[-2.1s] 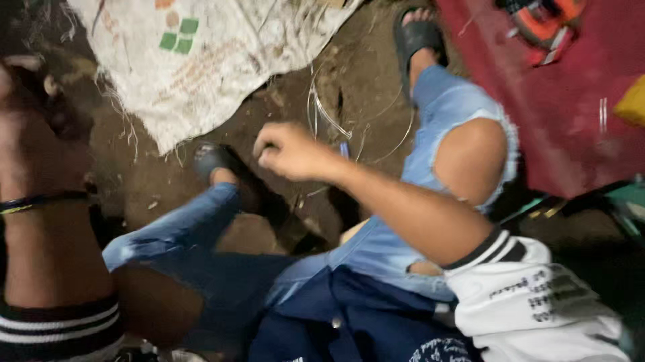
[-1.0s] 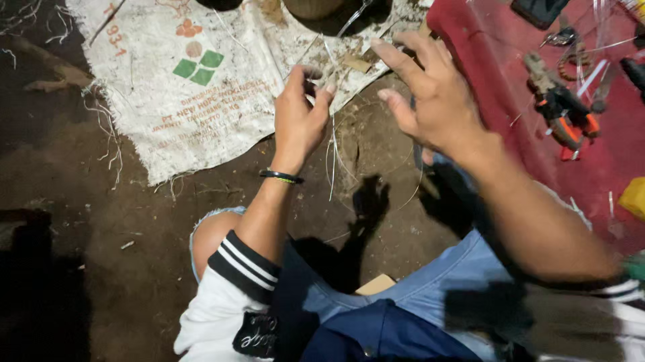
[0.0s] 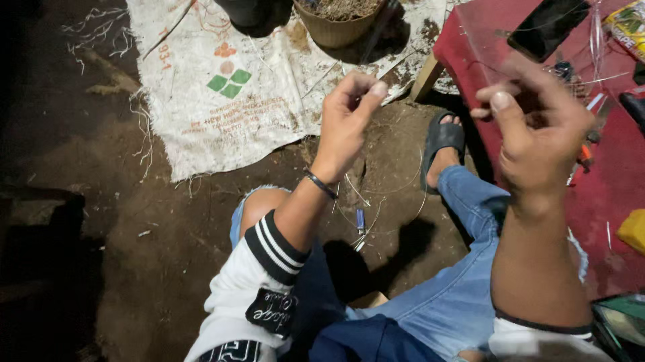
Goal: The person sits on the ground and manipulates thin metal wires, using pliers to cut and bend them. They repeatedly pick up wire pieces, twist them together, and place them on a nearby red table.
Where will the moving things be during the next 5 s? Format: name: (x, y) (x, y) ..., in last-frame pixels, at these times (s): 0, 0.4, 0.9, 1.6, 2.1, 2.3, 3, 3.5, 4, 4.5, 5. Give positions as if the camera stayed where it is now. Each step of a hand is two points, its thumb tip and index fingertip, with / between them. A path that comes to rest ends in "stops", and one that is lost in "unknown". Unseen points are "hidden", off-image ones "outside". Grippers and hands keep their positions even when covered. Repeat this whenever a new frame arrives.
bunch of thin metal wires: (368, 72) (357, 73) (338, 69) (327, 85) (379, 149) (381, 141) (326, 113) (326, 110) (323, 113) (352, 127) (347, 128)
left hand: (381, 90)/(380, 96) (371, 89)/(369, 94) (350, 79)/(346, 85) (345, 112)/(343, 113) (380, 162)/(369, 169) (374, 159)/(367, 135) (324, 116)/(327, 115) (326, 115)/(326, 118) (332, 118)/(333, 120) (359, 133)/(360, 122) (347, 119)/(345, 117)
right hand: (538, 96)/(569, 60) outside (484, 120)/(450, 85) (565, 79)/(539, 50) (404, 121)/(393, 122) (389, 136)/(379, 139) (391, 214)/(396, 218) (389, 229)/(392, 232) (380, 157)/(382, 156) (366, 159)/(367, 156) (359, 156)/(357, 154)

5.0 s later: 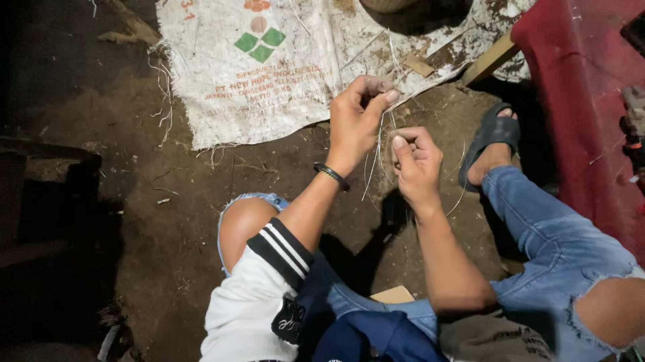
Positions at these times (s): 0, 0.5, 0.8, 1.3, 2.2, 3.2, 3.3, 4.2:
bunch of thin metal wires: (388, 106) (388, 107) (383, 120) (282, 63) (337, 76) (345, 96) (350, 96) (389, 97)
left hand: (390, 95)/(387, 92) (398, 101)/(404, 91) (384, 95)/(399, 104) (275, 67)/(298, 75) (333, 79)/(346, 93) (345, 99)/(355, 107) (348, 100)/(354, 104) (359, 109)/(354, 111)
right hand: (397, 140)/(394, 137) (395, 139)/(397, 140) (388, 143)/(388, 140) (369, 196)/(367, 188) (405, 174)/(400, 173) (446, 183)/(454, 182) (447, 185)/(454, 183) (433, 127)/(425, 120)

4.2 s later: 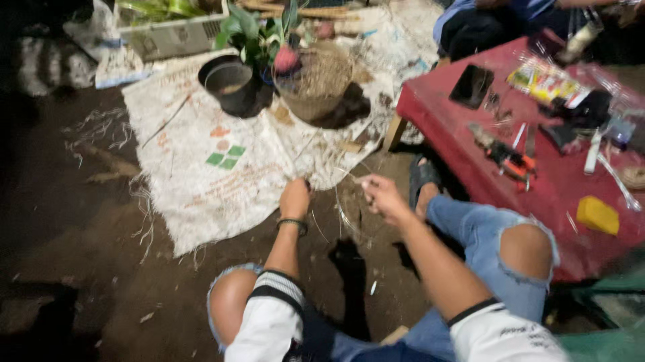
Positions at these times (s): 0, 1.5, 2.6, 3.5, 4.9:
bunch of thin metal wires: (328, 173) (315, 171) (330, 166) (353, 164) (348, 158)
left hand: (309, 187)/(306, 189) (315, 166)/(312, 159) (327, 170)/(319, 154) (351, 171)/(341, 153) (341, 163)/(336, 156)
right hand: (363, 184)/(356, 182) (328, 176)/(320, 168) (363, 157)/(359, 155) (354, 156)/(355, 158) (358, 155)/(352, 148)

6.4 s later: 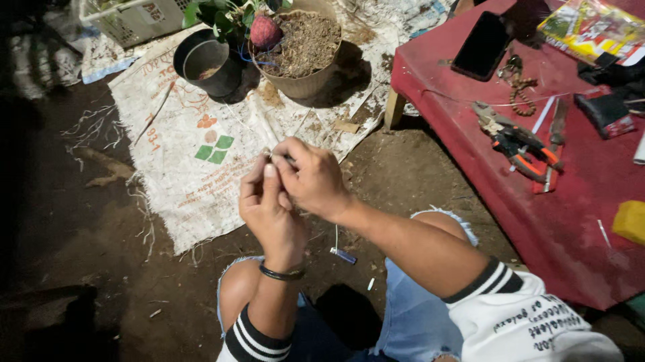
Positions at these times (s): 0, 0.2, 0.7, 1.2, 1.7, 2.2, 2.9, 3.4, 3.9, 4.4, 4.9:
bunch of thin metal wires: (270, 157) (288, 161) (283, 177) (289, 190) (295, 194) (299, 190) (296, 189) (292, 190) (301, 193) (284, 187) (280, 185)
left hand: (271, 171)/(266, 160) (284, 165)/(276, 152) (274, 180)/(265, 176) (282, 195)/(273, 184) (284, 198)/(280, 194) (290, 197)/(290, 186) (292, 196)/(279, 171) (288, 196)/(280, 194) (297, 200)/(294, 189) (277, 181)/(280, 185) (270, 185)/(274, 185)
right hand: (277, 159)/(279, 154) (296, 153)/(294, 151) (287, 178)/(290, 176) (299, 185)/(297, 182) (301, 194)/(302, 195) (309, 180)/(309, 179) (304, 186)/(304, 185) (296, 191)/(300, 190) (312, 183)/(313, 183) (289, 186)/(299, 189) (288, 196)/(293, 190)

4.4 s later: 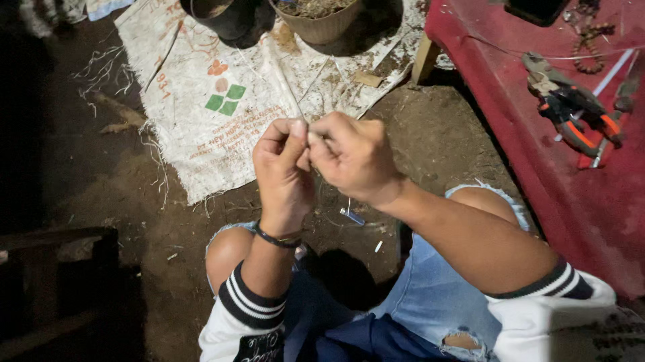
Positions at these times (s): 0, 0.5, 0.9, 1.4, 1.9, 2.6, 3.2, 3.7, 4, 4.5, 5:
bunch of thin metal wires: (306, 133) (301, 132) (318, 159) (265, 152) (271, 138) (272, 135) (273, 135) (269, 135) (263, 132) (286, 136) (281, 137)
dark-handled metal pliers: (554, 88) (554, 88) (554, 88) (554, 88) (564, 94) (567, 84) (570, 80) (629, 81) (542, 76) (307, 159) (289, 155)
left hand: (298, 127)/(302, 132) (290, 132)/(295, 133) (311, 176)/(314, 167) (259, 165)/(256, 157) (265, 142)/(265, 146) (265, 140)/(264, 147) (266, 138)/(267, 143) (262, 137)/(263, 141) (256, 136)/(259, 141) (274, 145)/(279, 152) (272, 145)/(276, 151)
right hand: (311, 132)/(322, 136) (310, 144)/(315, 138) (352, 163)/(335, 155) (447, 106)/(463, 71) (563, 131)/(589, 97) (558, 106)/(584, 82) (563, 95)/(594, 81) outside (532, 77)/(523, 77) (327, 175)/(325, 154) (314, 166)/(311, 143)

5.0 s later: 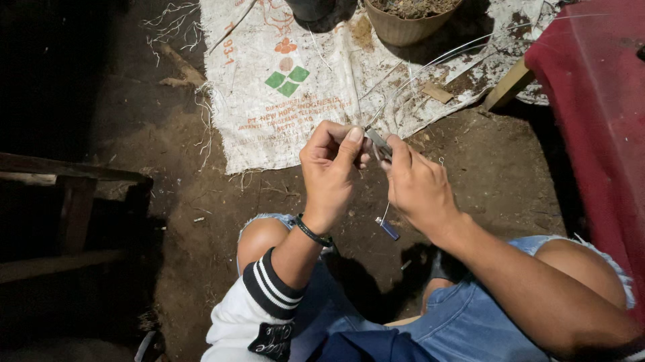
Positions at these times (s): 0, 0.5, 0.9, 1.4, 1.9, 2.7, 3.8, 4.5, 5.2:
bunch of thin metal wires: (368, 126) (366, 126) (368, 126) (379, 132) (386, 142) (420, 162) (398, 148) (394, 145) (403, 144)
dark-handled metal pliers: (383, 149) (381, 147) (381, 145) (392, 151) (402, 156) (412, 163) (410, 164) (408, 163) (413, 156)
left hand: (356, 133)/(357, 139) (357, 133)/(358, 141) (360, 136)/(360, 139) (371, 145)/(357, 158) (366, 141)/(388, 164) (404, 168)/(408, 181) (390, 159)/(389, 165) (395, 165)/(381, 168) (390, 149)/(394, 164)
right hand: (386, 163)/(390, 138) (387, 159)/(390, 135) (384, 160)/(388, 144) (387, 169)/(386, 148) (391, 160)/(398, 157) (402, 159)/(410, 144) (412, 175)/(404, 159) (409, 174)/(404, 159) (417, 167)/(409, 145)

